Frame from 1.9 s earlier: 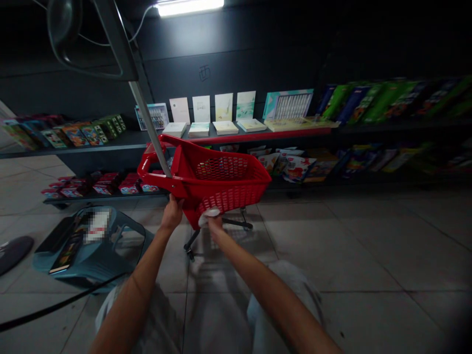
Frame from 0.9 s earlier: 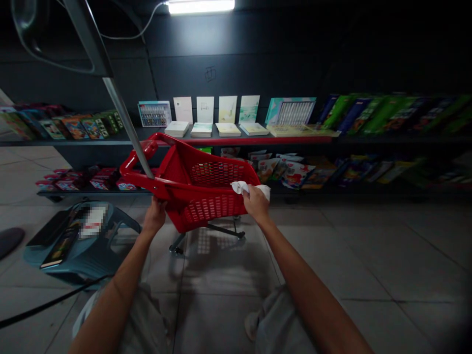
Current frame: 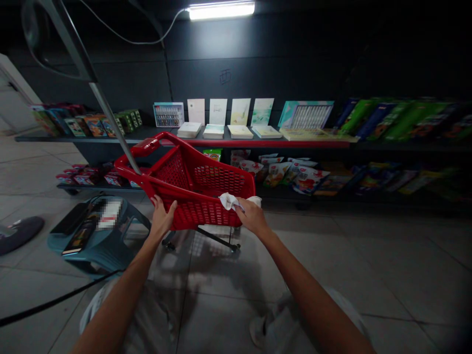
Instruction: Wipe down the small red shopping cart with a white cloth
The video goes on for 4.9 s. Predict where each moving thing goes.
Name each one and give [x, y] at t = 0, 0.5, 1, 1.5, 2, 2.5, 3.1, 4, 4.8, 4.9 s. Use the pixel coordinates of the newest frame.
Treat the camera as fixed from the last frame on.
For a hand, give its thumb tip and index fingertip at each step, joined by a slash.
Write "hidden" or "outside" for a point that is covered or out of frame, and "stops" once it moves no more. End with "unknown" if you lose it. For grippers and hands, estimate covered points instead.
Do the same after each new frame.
small red shopping cart: [193, 187] [197, 186] [203, 184] [205, 182] [201, 184] [196, 188] [196, 188] [196, 189] [191, 187] [192, 186]
white cloth: [236, 202] [237, 205] [232, 209] [224, 213] [232, 212] [240, 203] [246, 215] [270, 190] [231, 242] [233, 239]
left hand: [175, 202]/[157, 194] [176, 197]/[159, 191] [203, 202]/[187, 190] [211, 211]/[213, 203] [204, 210]/[206, 206] [197, 212]/[196, 208] [215, 233]/[212, 223] [216, 232]/[210, 224] [215, 226]/[208, 221] [217, 226]/[211, 220]
right hand: [237, 206]/[232, 199] [238, 209]/[234, 202] [234, 214]/[230, 207] [225, 222]/[222, 216] [240, 217]/[231, 211] [248, 208]/[241, 202] [220, 227]/[220, 228] [264, 194]/[261, 190] [230, 235]/[228, 233] [235, 230]/[234, 228]

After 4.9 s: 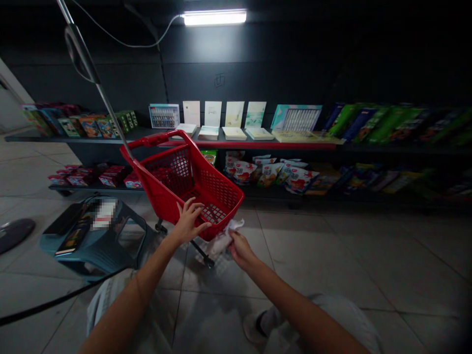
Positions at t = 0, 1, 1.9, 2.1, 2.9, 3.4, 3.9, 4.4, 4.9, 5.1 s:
small red shopping cart: [186, 186] [188, 187] [191, 194] [189, 196] [199, 199] [216, 204] [219, 204] [217, 204] [218, 204] [218, 209]
white cloth: [226, 237] [233, 212] [228, 216] [225, 219] [226, 221] [238, 212] [241, 212] [235, 219] [237, 217] [233, 200]
left hand: [210, 224]/[204, 218] [215, 227]/[211, 221] [201, 228]/[193, 234] [195, 228]/[185, 235] [190, 230]/[177, 238] [197, 230]/[191, 240] [200, 230]/[197, 238] [204, 215]/[202, 217] [201, 206]/[197, 203] [203, 212]/[199, 208]
right hand: [228, 227]/[227, 226] [229, 223]/[222, 214] [231, 221]/[228, 220] [229, 224]/[226, 223] [234, 225]/[227, 222] [246, 214]/[240, 211] [248, 212]/[245, 211] [241, 213]/[242, 217] [240, 211]/[241, 215] [244, 196]/[244, 203]

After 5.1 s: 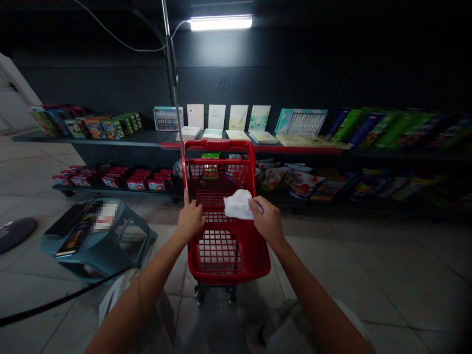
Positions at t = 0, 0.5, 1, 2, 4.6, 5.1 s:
white cloth: [238, 205] [207, 190] [202, 196] [198, 200] [200, 197] [202, 196]
left hand: [206, 215]/[202, 212] [212, 218]/[204, 209] [210, 220]/[211, 216] [214, 226]/[210, 222] unknown
right hand: [249, 201]/[249, 208] [218, 182]/[217, 185] [211, 191]/[208, 193] [205, 195]/[209, 189] [204, 200]/[202, 193] [206, 200]/[203, 193]

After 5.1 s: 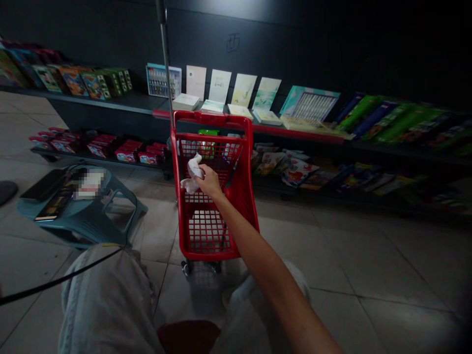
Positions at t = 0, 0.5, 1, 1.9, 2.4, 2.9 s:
small red shopping cart: [214, 189] [214, 189] [215, 192] [214, 198] stops
white cloth: [193, 173] [195, 174] [195, 176] [207, 164] [213, 157] hidden

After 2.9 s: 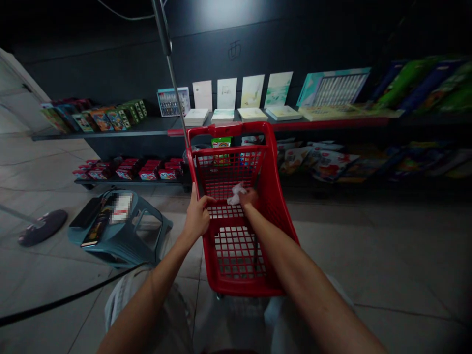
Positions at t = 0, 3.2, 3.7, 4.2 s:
small red shopping cart: [240, 209] [236, 195] stops
white cloth: hidden [223, 227] [220, 209] [218, 210]

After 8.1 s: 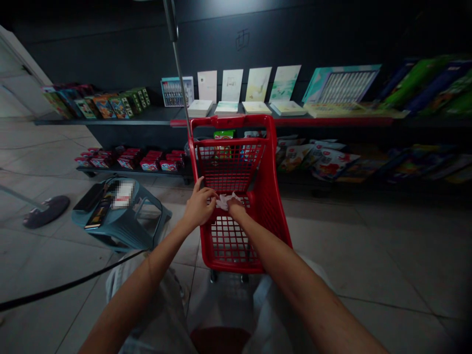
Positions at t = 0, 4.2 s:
white cloth: [227, 202] [210, 184]
right hand: [226, 209]/[227, 205] [212, 176]/[210, 173]

